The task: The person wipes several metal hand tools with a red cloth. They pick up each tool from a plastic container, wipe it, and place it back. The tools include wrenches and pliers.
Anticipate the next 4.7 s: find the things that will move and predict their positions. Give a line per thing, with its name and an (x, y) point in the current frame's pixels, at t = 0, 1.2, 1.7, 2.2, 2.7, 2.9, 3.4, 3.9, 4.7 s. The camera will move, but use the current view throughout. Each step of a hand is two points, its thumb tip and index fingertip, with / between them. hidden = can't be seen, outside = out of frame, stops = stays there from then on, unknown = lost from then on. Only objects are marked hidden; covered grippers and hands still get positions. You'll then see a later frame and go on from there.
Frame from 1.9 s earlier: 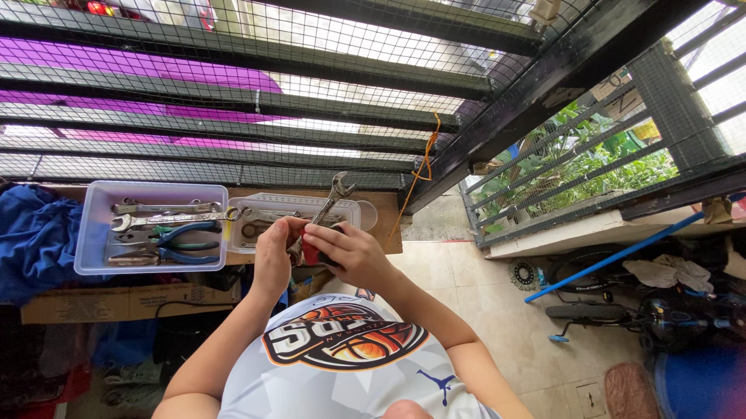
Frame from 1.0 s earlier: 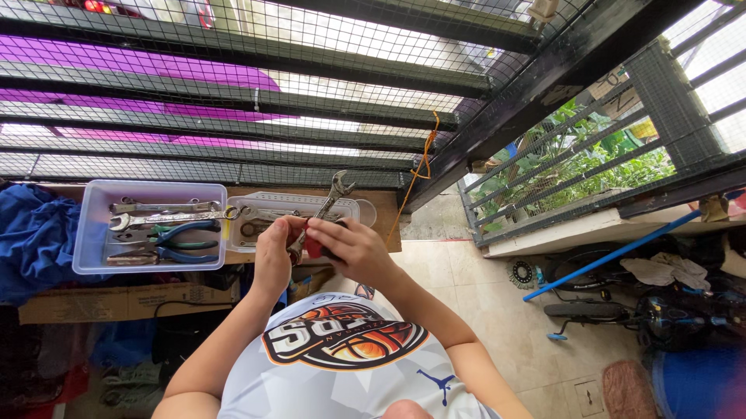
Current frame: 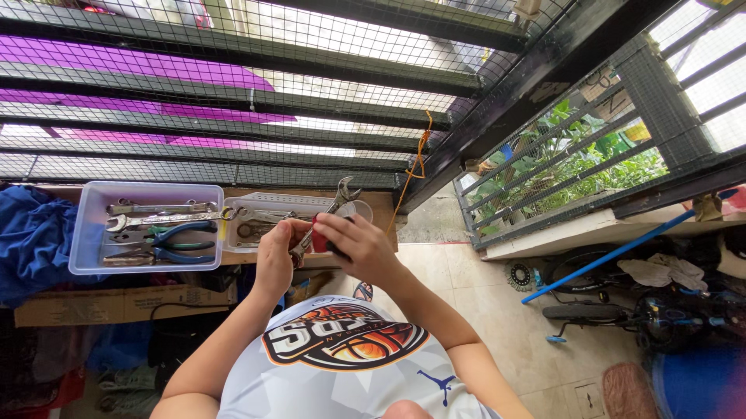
red and black cloth: (325, 237) (333, 232) (329, 231) (311, 259) (312, 260) (313, 260) (337, 226) (343, 207) (334, 227)
left hand: (282, 222)/(312, 229) (279, 216)/(314, 227) (270, 214)/(305, 228) (271, 217)/(309, 226) (280, 222)/(314, 229) (281, 222)/(315, 229) (299, 224)/(317, 228) (321, 236)/(331, 230) (304, 230)/(321, 232)
right hand: (335, 248)/(320, 222) (340, 242)/(328, 216) (331, 248)/(318, 220) (325, 265)/(301, 244) (328, 266)/(303, 246) (328, 265)/(306, 244) (343, 242)/(330, 211) (348, 221)/(338, 190) (339, 236)/(327, 210)

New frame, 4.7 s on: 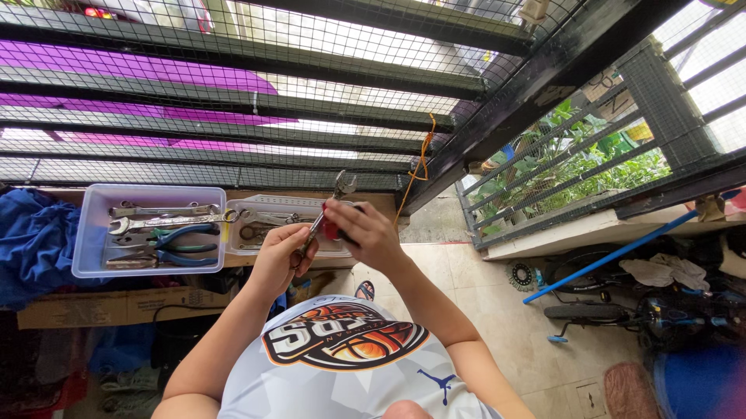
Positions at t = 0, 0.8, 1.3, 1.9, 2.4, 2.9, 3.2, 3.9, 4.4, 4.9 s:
red and black cloth: (335, 227) (325, 240) (336, 226) (318, 255) (321, 253) (331, 240) (344, 219) (338, 234) (348, 227) (332, 229)
left hand: (305, 230)/(322, 232) (307, 236)/(319, 230) (302, 232)/(321, 230) (276, 219)/(316, 232) (273, 216)/(314, 231) (281, 213)/(320, 233) (281, 215)/(323, 238) (279, 218)/(320, 240) (293, 224)/(324, 246) (314, 232)/(324, 231)
right hand: (340, 236)/(328, 210) (332, 248)/(315, 223) (338, 241)/(323, 213) (330, 263)/(304, 245) (334, 258)/(307, 243) (336, 242)/(319, 226) (342, 230)/(334, 205) (340, 243)/(326, 218) (351, 241)/(338, 214) (338, 238)/(324, 213)

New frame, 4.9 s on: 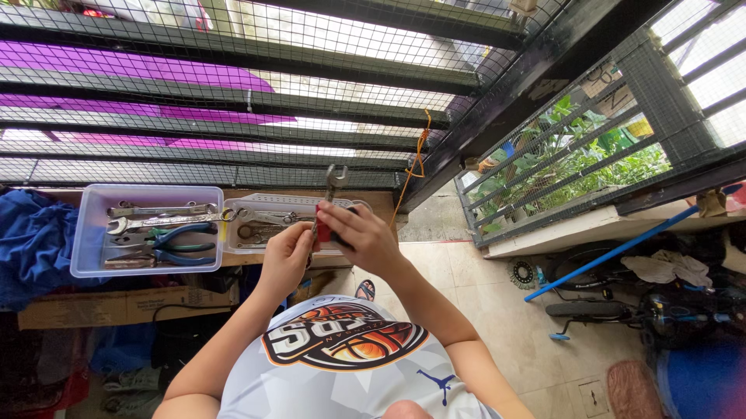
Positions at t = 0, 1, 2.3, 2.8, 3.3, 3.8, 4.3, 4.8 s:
red and black cloth: (329, 228) (332, 224) (337, 231) (329, 253) (346, 232) (339, 236) (346, 217) (349, 213)
left hand: (311, 232)/(322, 231) (312, 236)/(324, 216) (323, 253)/(326, 221) (322, 262)/(329, 224) (326, 258)/(330, 227) (324, 256)/(328, 225) stops
right hand: (335, 238)/(321, 212) (339, 231)/(328, 204) (339, 245)/(323, 225) (333, 266)/(315, 245) (342, 249)/(331, 219) (343, 243)/(334, 220) (344, 234)/(337, 211) (347, 227)/(341, 201)

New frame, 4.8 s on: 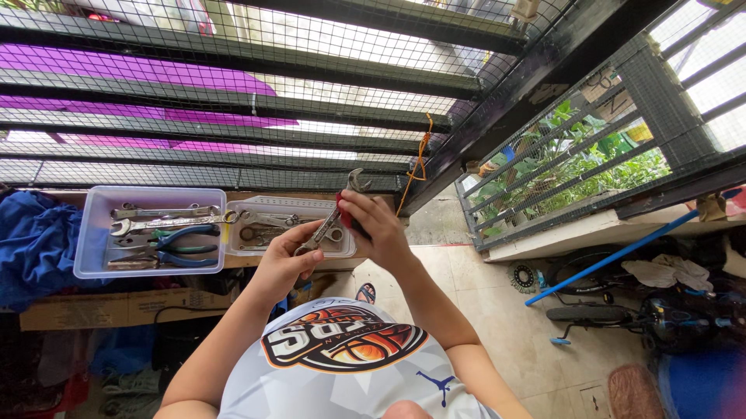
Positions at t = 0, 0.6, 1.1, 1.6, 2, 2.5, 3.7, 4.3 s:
red and black cloth: (350, 214) (349, 215) (334, 238) (327, 242) (330, 236) (331, 238) (325, 252) (327, 252)
left hand: (322, 254)/(325, 223) (316, 252)/(323, 222) (301, 251)/(319, 220) (306, 245)/(314, 217) (308, 244)/(317, 219) (307, 247)/(317, 220) (308, 251)/(319, 223) (306, 254)/(321, 223)
right hand: (348, 228)/(342, 202) (342, 231)/(338, 206) (336, 244)/(321, 226) (330, 251)/(310, 231) (335, 247)/(315, 228) (335, 250)/(316, 229) (333, 258)/(311, 238) (331, 263)/(313, 229)

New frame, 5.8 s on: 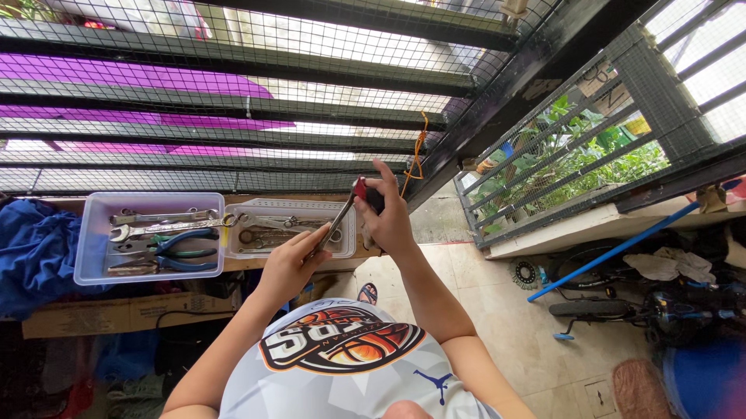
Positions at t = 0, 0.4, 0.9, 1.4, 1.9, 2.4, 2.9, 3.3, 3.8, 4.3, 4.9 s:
silver combination wrench: (336, 223) (334, 229) (320, 226) (322, 231) (321, 227) (323, 224) (327, 228) (320, 216) (318, 218) (313, 217) (324, 224)
red and black cloth: (368, 199) (359, 208) (366, 213) (354, 214) (369, 200) (351, 208) (364, 213) (359, 201) (345, 211) (366, 197) (357, 203)
left hand: (329, 256)/(328, 223) (331, 247)/(334, 227) (312, 239)/(328, 234) (317, 242)/(327, 237) (315, 240)/(322, 228) (320, 240)/(320, 221) (323, 238)/(327, 216) (319, 230)/(320, 209) (315, 232)/(316, 212) (312, 232)/(313, 216) (320, 237)/(320, 220)
right hand: (356, 201)/(376, 163) (347, 206)/(360, 186) (356, 218)/(356, 199) (352, 220)/(347, 200) (363, 195)/(358, 191) (342, 212)/(343, 212) (360, 211)/(356, 200) (356, 200)/(355, 191) (335, 219)/(337, 199) (361, 209)/(353, 183) (359, 212)/(348, 188)

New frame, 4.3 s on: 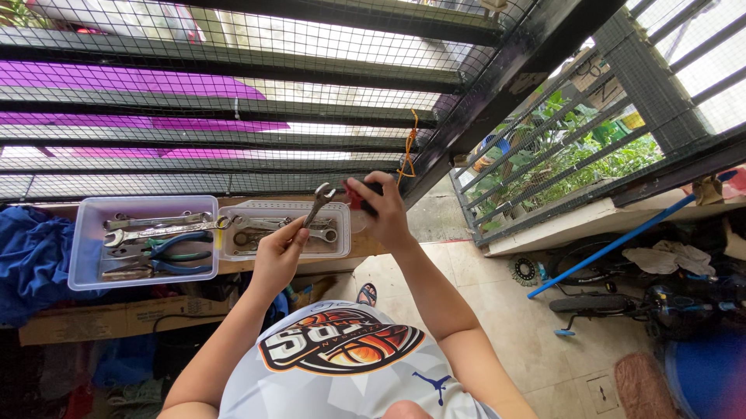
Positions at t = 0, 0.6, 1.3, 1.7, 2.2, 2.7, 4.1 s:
red and black cloth: (361, 197) (352, 203) (348, 206) (351, 203) (365, 199) (334, 226) (327, 225)
left hand: (308, 232)/(309, 217) (315, 238)/(316, 220) (308, 231)/(318, 219) (313, 235)/(323, 222) (313, 239)/(317, 215) (311, 236)/(313, 213) (265, 225)/(309, 224)
right hand: (357, 209)/(348, 183) (354, 212)/(343, 188) (347, 216)/(337, 189) (352, 214)/(344, 190) (356, 201)/(359, 183) (335, 236)/(326, 210) (334, 233)/(321, 204)

